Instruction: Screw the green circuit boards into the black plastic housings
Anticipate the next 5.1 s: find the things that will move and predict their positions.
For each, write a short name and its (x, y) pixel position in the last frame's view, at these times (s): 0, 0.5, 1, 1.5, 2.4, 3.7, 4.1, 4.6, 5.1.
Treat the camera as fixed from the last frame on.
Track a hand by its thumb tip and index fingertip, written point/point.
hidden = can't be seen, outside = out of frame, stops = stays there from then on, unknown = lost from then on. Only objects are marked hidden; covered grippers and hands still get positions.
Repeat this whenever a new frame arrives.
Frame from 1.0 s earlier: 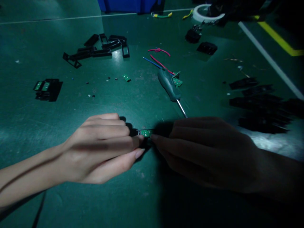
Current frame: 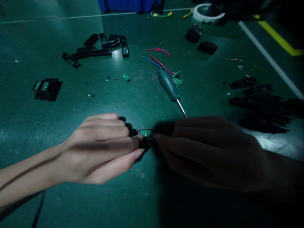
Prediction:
left hand: (138, 149)/(129, 155) (140, 146)/(135, 148) (137, 144)/(136, 144) (137, 145)/(138, 143) (141, 152)/(141, 150) (135, 153)/(140, 151) stops
right hand: (165, 154)/(161, 148) (164, 151)/(162, 147) (164, 148)/(167, 150) (164, 148)/(166, 151) (164, 150)/(160, 146) (165, 157)/(159, 147) (165, 163)/(156, 148) (165, 159)/(154, 146) (166, 160)/(155, 148)

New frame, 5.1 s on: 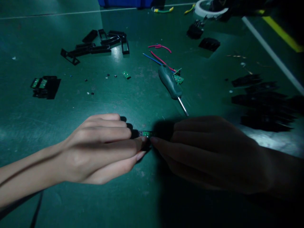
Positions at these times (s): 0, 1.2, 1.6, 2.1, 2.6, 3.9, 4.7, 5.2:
black plastic housing with green circuit board: (146, 135) (146, 135) (148, 136) (147, 127) (143, 119) (149, 103) stops
green-handled screwdriver: (173, 87) (173, 87) (173, 91) (163, 92) (158, 93) (213, 51) (204, 65) (211, 60)
left hand: (136, 153)/(140, 152) (134, 150)/(145, 147) (138, 143)/(140, 134) (136, 134)/(139, 125) (137, 125)/(134, 121) (143, 109)/(138, 108) stops
right hand: (166, 159)/(155, 147) (178, 144)/(168, 138) (167, 107)/(159, 89) (171, 103)/(163, 100) (157, 101)/(156, 89) (179, 62)/(180, 70) (171, 79)/(170, 84) (174, 74)/(175, 80)

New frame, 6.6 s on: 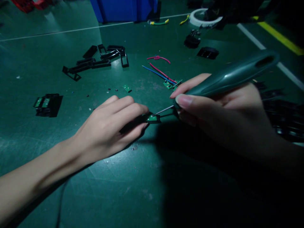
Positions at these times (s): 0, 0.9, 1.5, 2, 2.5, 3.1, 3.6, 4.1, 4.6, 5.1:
green-handled screwdriver: (215, 85) (216, 88) (215, 87) (220, 82) (214, 89) (212, 91) stops
left hand: (145, 126)/(147, 116) (141, 126)/(144, 127) (142, 126)/(143, 127) (141, 126)/(143, 127) (143, 128)/(142, 127) (145, 126)/(145, 119) (144, 126)/(142, 121) stops
right hand: (174, 96)/(174, 101) (173, 100)/(174, 105) (176, 99)/(174, 103) (177, 94)/(177, 100) (170, 104)/(172, 106) (169, 108)/(171, 106) (167, 106)/(170, 106) (168, 108)/(169, 104) stops

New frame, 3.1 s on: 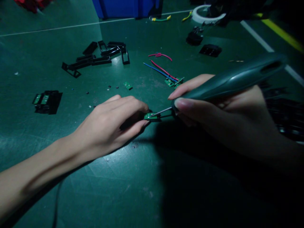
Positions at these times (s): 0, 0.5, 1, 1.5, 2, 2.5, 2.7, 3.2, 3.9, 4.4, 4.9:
left hand: (146, 124)/(146, 116) (145, 124)/(143, 119) (145, 123)/(142, 120) (145, 124)/(142, 120) (146, 123)/(142, 120) (144, 123)/(141, 114) (146, 126)/(144, 127) (148, 131)/(147, 129) (147, 129)/(134, 137) stops

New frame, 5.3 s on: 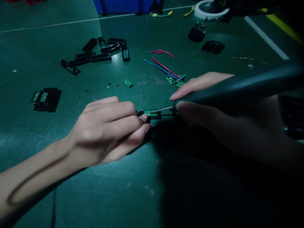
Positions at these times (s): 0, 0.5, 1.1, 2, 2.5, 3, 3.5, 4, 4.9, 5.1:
green-handled screwdriver: (227, 92) (229, 117) (232, 137) (234, 126) (228, 131) (227, 130) (224, 131) stops
right hand: (173, 106)/(174, 101) (179, 123)/(173, 117) (174, 129)/(171, 117) (179, 128)/(178, 120) (178, 126)/(172, 118) (178, 126)/(171, 120) (175, 127)/(169, 119) (183, 129)/(174, 122) (179, 124)/(168, 118) (179, 129)/(171, 123)

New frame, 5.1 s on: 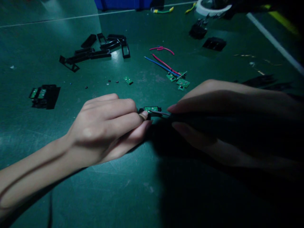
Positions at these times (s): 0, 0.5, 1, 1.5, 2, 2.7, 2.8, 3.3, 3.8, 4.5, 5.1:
green-handled screwdriver: (227, 126) (228, 127) (230, 128) (229, 127) (228, 125) (230, 126) (229, 126) (229, 126) (229, 126) (229, 126) (232, 128)
right hand: (181, 125)/(172, 119) (181, 124)/(175, 121) (180, 121)/(176, 118) (184, 123)/(178, 118) (182, 123)/(176, 116) (183, 123)/(176, 118) (184, 122)/(177, 116) (181, 122)/(176, 116) (183, 120)/(178, 116) (183, 126)/(178, 119) (183, 125)/(176, 120)

